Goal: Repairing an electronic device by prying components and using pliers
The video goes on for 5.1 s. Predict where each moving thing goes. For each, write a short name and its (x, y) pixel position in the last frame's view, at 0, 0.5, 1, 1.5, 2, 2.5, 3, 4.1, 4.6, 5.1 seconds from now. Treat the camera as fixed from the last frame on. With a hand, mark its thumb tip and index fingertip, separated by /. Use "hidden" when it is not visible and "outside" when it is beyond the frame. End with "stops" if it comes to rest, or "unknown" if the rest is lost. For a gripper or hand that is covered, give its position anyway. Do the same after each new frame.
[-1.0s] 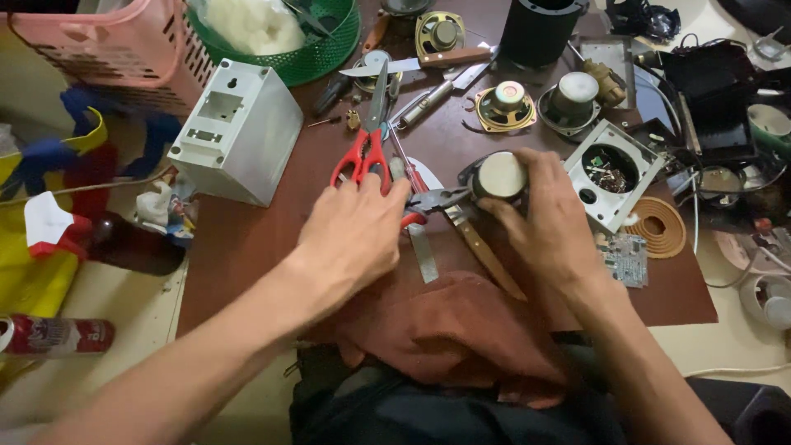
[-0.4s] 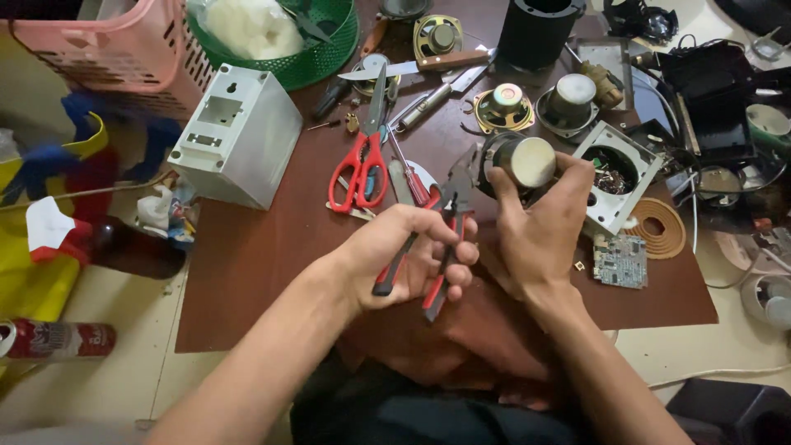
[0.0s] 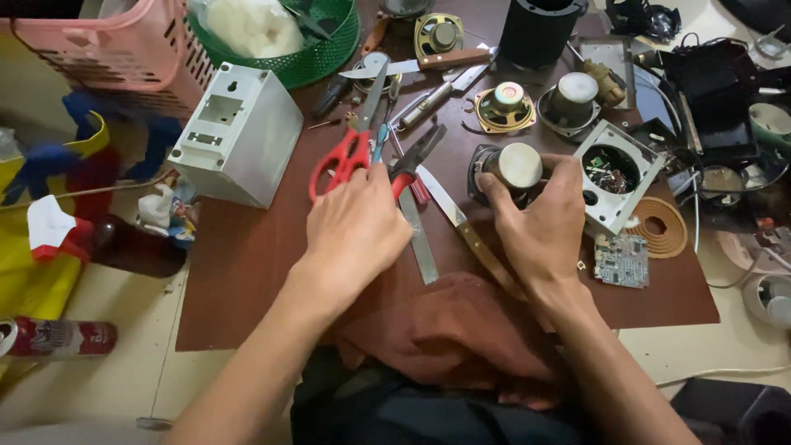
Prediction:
red and black pliers: (405, 167) (379, 155) (364, 170) (363, 170) (339, 196) (339, 196) (339, 196) (339, 196) (326, 201) (332, 195)
small silver-framed speaker driver: (508, 173) (509, 182) (508, 186) (510, 177) (491, 183) (491, 155) stops
red-handled scissors: (352, 143) (344, 135) (329, 140) stops
small red-handled screwdriver: (417, 187) (417, 187) (417, 187) (417, 187) (417, 187) (417, 187) (417, 187) hidden hidden (427, 213)
flat steel ruler: (415, 232) (415, 232) (415, 232) (415, 232) (415, 232) (415, 232) (415, 232) (415, 232) (439, 249) (424, 249)
thin metal pry tool: (394, 225) (394, 225) (394, 225) (394, 225) (394, 225) (394, 225) (394, 225) hidden hidden (416, 216)
left hand: (385, 216)/(381, 193) (363, 194)/(354, 169) (365, 197)/(338, 178) (371, 203)/(339, 178) (460, 236)/(447, 199) (432, 261)/(429, 237) (418, 245)/(417, 222) (439, 165)/(396, 139) (433, 162)/(407, 149) (397, 210)/(402, 190)
right hand: (485, 177)/(540, 160) (527, 151)/(531, 158) (520, 176)/(499, 196) (522, 177)/(497, 200) (535, 163)/(506, 191) (482, 178)/(504, 170) (456, 234)/(473, 223) (459, 228)/(470, 223) (460, 226)/(472, 223) (445, 235)/(449, 212)

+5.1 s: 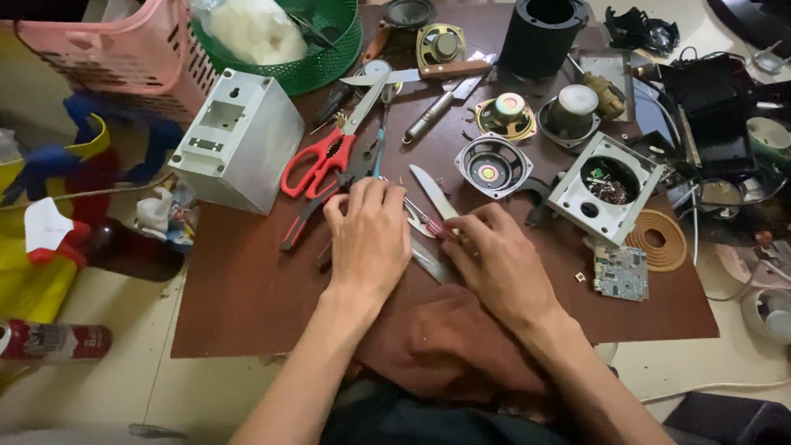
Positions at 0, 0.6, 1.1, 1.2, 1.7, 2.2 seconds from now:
small silver-framed speaker driver: (493, 166) (493, 166) (487, 166) (490, 170) (480, 177) (483, 172)
flat steel ruler: (425, 258) (425, 269) (424, 277) stops
thin metal pry tool: (417, 225) (425, 239) (435, 247) (435, 247) (422, 223) (427, 235)
thin blue screwdriver: (378, 155) (373, 148) (372, 190) stops
left hand: (398, 218)/(403, 198) (407, 240)/(406, 231) (410, 249)/(419, 238) (403, 246)/(413, 236) (398, 241)/(402, 228) (414, 242)/(398, 238)
right hand: (446, 245)/(451, 221) (474, 206)/(505, 195) (457, 189)/(522, 142) (456, 194)/(526, 134) (456, 201)/(511, 120) (454, 189)/(521, 131)

